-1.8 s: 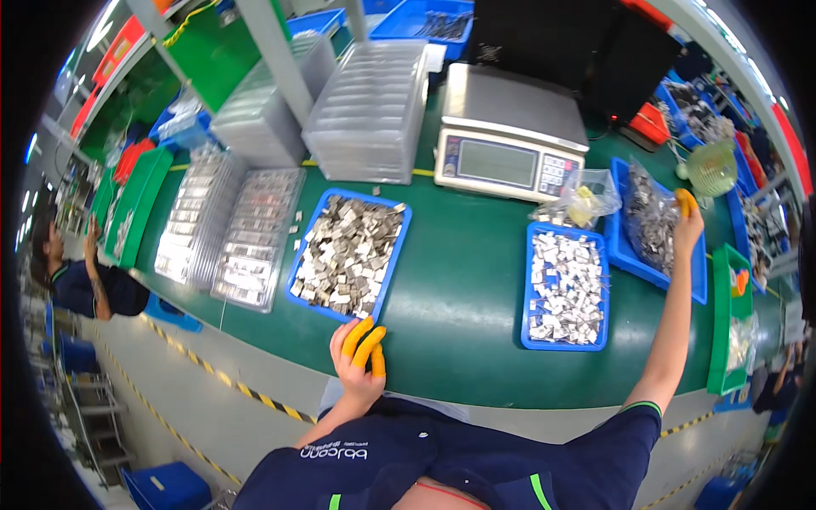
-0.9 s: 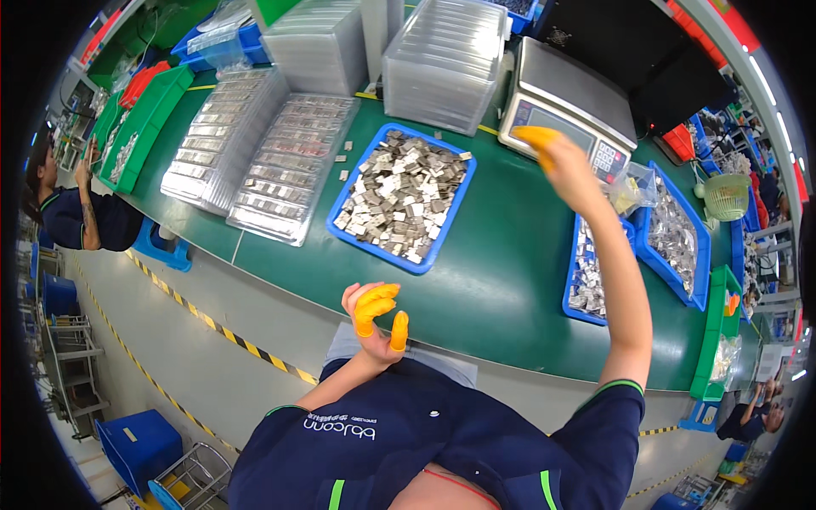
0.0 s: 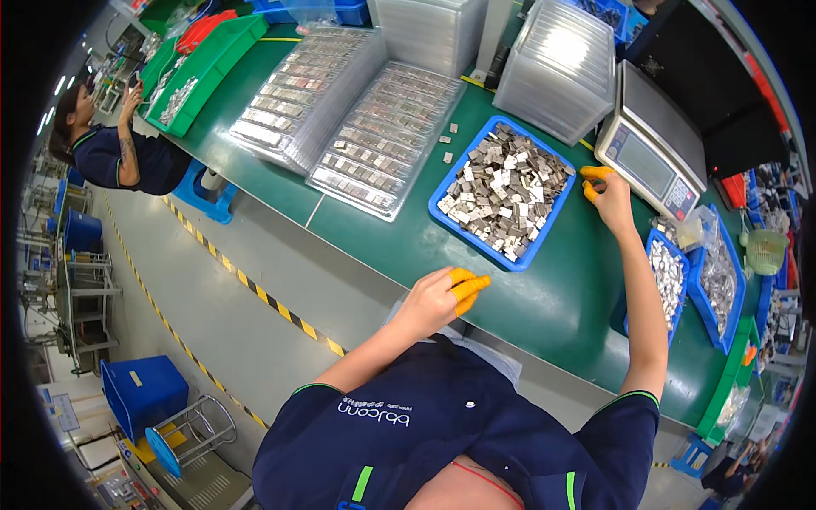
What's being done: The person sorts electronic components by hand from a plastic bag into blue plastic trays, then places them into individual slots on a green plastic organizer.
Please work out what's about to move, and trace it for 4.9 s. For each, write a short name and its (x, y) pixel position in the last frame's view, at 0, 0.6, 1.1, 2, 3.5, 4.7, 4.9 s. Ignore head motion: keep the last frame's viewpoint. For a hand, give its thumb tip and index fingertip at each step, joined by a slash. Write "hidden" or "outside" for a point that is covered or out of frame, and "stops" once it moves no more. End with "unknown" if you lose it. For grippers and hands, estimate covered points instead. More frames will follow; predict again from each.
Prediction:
left hand: (472, 294)/(483, 281) (432, 203)/(436, 184) (338, 172)/(328, 156) (409, 156)/(405, 140) (515, 258)/(527, 246) (509, 296)/(515, 286) (509, 287)/(512, 275)
right hand: (588, 184)/(584, 168) (475, 160)/(478, 132) (454, 161)/(455, 136) (454, 153)/(453, 137) (534, 273)/(543, 254) (531, 292)/(534, 286) (529, 283)/(531, 276)

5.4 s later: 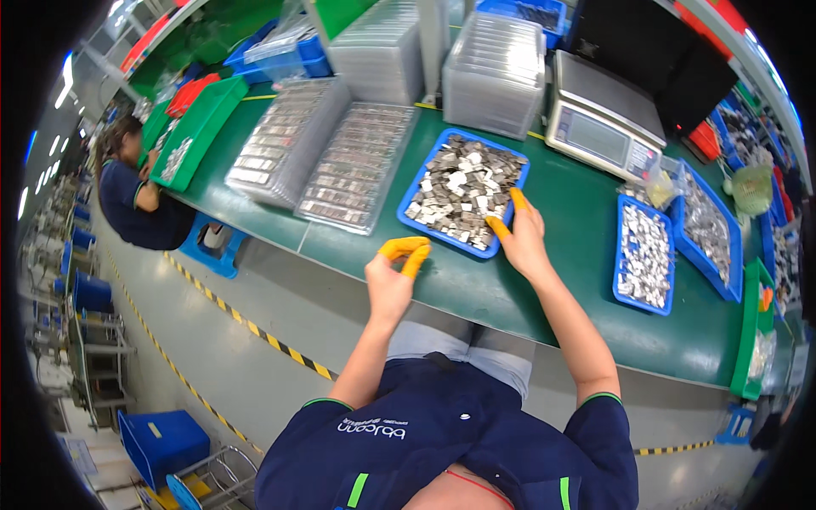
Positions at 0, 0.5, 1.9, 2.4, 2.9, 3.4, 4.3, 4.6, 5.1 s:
blue tray of white components: (644, 254) (640, 253) (580, 223) stops
small metal connector shell: hidden hidden hidden hidden (465, 198) (516, 204) (520, 218) (518, 232) (529, 224)
small white connector insert: hidden hidden hidden hidden hidden (558, 204) (527, 218) (522, 232) hidden
left hand: (425, 249)/(421, 243) (490, 267)/(492, 257) (486, 254)/(490, 240) (466, 202)/(461, 188) (478, 202)/(473, 192) (508, 206)/(511, 193) (517, 223)/(514, 204) (516, 234)/(516, 203) (517, 231)/(512, 209)
right hand: (492, 218)/(514, 191) (646, 260)/(658, 252) (652, 273)/(655, 266) (656, 277)/(659, 270) (655, 280)/(658, 278) (574, 208)/(566, 205) (534, 223)/(531, 213) (525, 233)/(520, 222) (542, 225)/(537, 218)

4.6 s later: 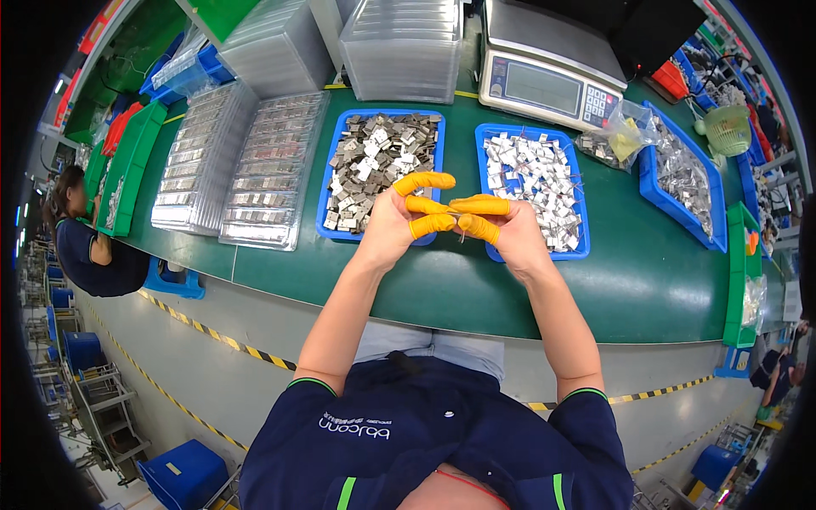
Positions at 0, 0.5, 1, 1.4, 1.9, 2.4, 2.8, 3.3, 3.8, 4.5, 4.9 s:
blue tray of white components: (533, 189) (533, 189) (530, 192) (553, 202) (616, 234) stops
clear slotted plastic tray: hidden hidden hidden hidden hidden hidden hidden (274, 3) outside (235, 89) (481, 210)
small metal connector shell: (454, 218) (467, 206) (579, 210) (593, 232) hidden hidden hidden hidden hidden hidden hidden
left hand: (451, 222)/(448, 183) (451, 218)/(444, 191) (493, 267)/(500, 247) (514, 275)/(521, 250) (330, 113)/(319, 93) (285, 41)/(283, 26) (279, 37)/(281, 30) (277, 35)/(278, 24) (264, 24)/(269, 13) (299, 155)/(299, 148) (510, 322)/(522, 311)
right hand: (462, 219)/(456, 205) (483, 205)/(476, 197) (588, 214)/(585, 209) (602, 234)/(603, 232) (644, 254)/(644, 255) (652, 264)/(650, 260) stops

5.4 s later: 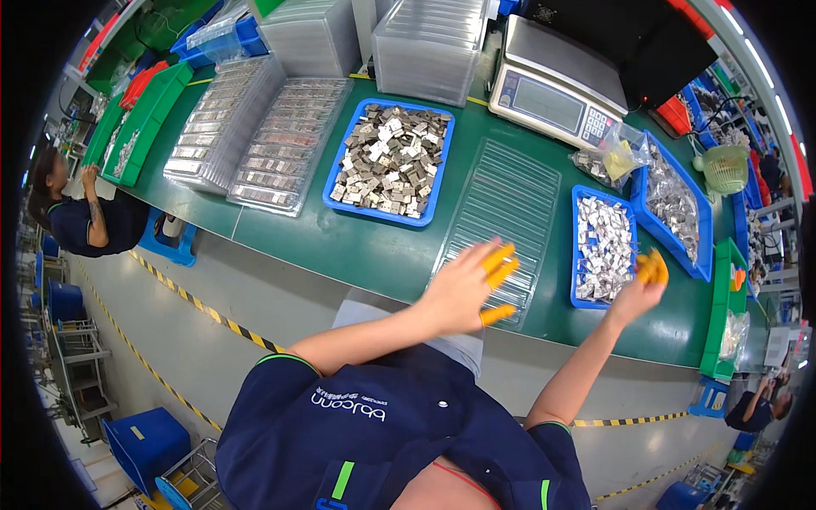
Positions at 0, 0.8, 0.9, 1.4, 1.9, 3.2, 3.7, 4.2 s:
small metal connector shell: hidden (518, 182) (520, 180) (475, 189) (463, 191) (468, 155) stops
left hand: (512, 312)/(518, 268) (434, 236)/(442, 210) (434, 237)/(443, 211) (453, 215)/(450, 210) (463, 202)/(465, 210) (424, 180)/(420, 164) (413, 176)/(412, 163) (439, 192)/(443, 177)
right hand: (651, 258)/(651, 251) (523, 183)/(525, 174) (522, 184)/(525, 176) (490, 204)/(496, 182) (507, 202)/(515, 182) (594, 223)/(601, 211) (600, 234)/(605, 228) (598, 233)/(604, 229)

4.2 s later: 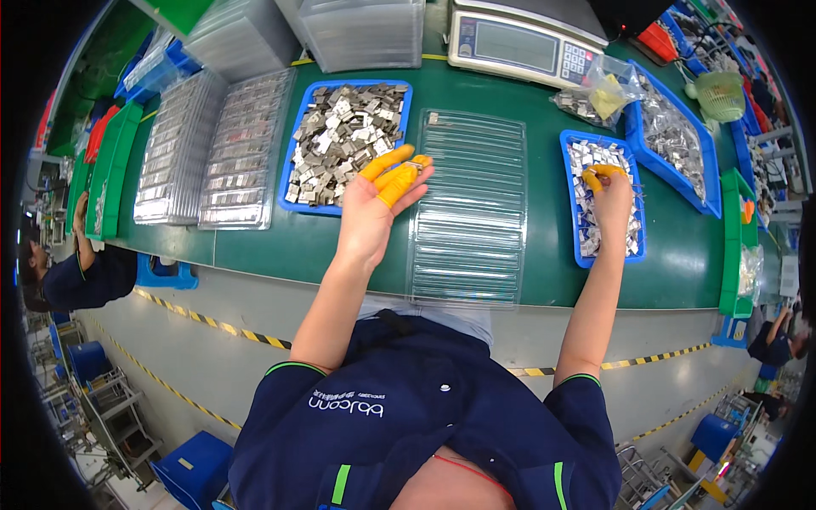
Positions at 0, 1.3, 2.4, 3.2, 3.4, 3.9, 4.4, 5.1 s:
small metal connector shell: (420, 166) (458, 179) (447, 177) (430, 164) (426, 162) (440, 119) stops
left hand: (403, 171)/(406, 152) (449, 191)/(451, 178) (446, 192)/(450, 182) (435, 182)/(439, 176) (430, 178)/(438, 174) (370, 166)/(367, 148) (377, 154)/(372, 140) (384, 153)/(381, 144)
right hand: (593, 178)/(599, 172) (471, 175)/(463, 165) (459, 186)/(454, 173) (479, 171)/(473, 155) (455, 173)/(450, 158) (465, 125)/(462, 115) (592, 184)/(601, 168) (583, 177)/(591, 171)

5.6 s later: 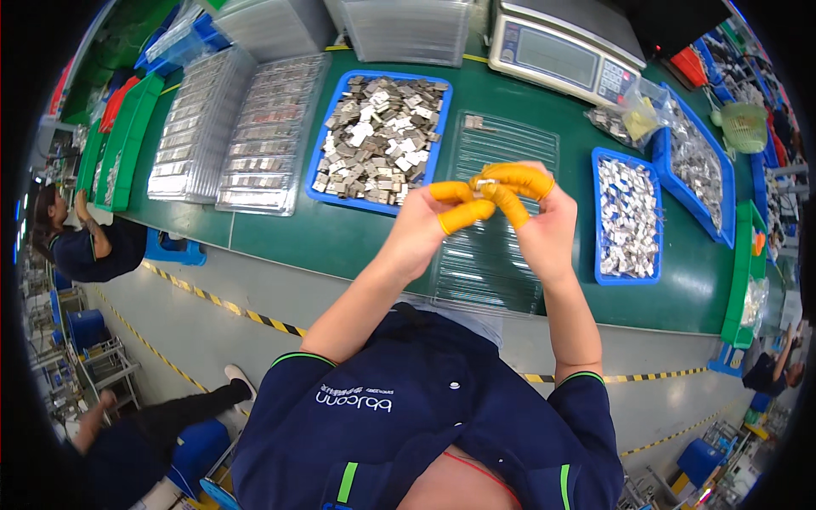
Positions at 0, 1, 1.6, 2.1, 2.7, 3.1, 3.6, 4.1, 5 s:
small metal connector shell: (482, 204) (474, 204) (472, 209) (456, 186) (494, 126) (487, 124) stops
small metal connector shell: hidden hidden hidden hidden hidden hidden hidden (447, 153) (486, 195)
left hand: (480, 206)/(484, 193) (461, 214)/(463, 204) (463, 219)/(469, 212) (454, 192)/(461, 191) (430, 171)/(434, 166) (420, 161)/(416, 144) (425, 135)/(422, 122) (440, 156)/(439, 139) (473, 198)/(473, 181)
right hand: (497, 191)/(497, 175) (493, 211)/(489, 197) (477, 220)/(475, 199) (488, 200)/(484, 190) (511, 135)/(511, 125) (546, 139)/(551, 127) (610, 210)/(623, 195) (616, 200)/(625, 195) (510, 205)/(512, 189)

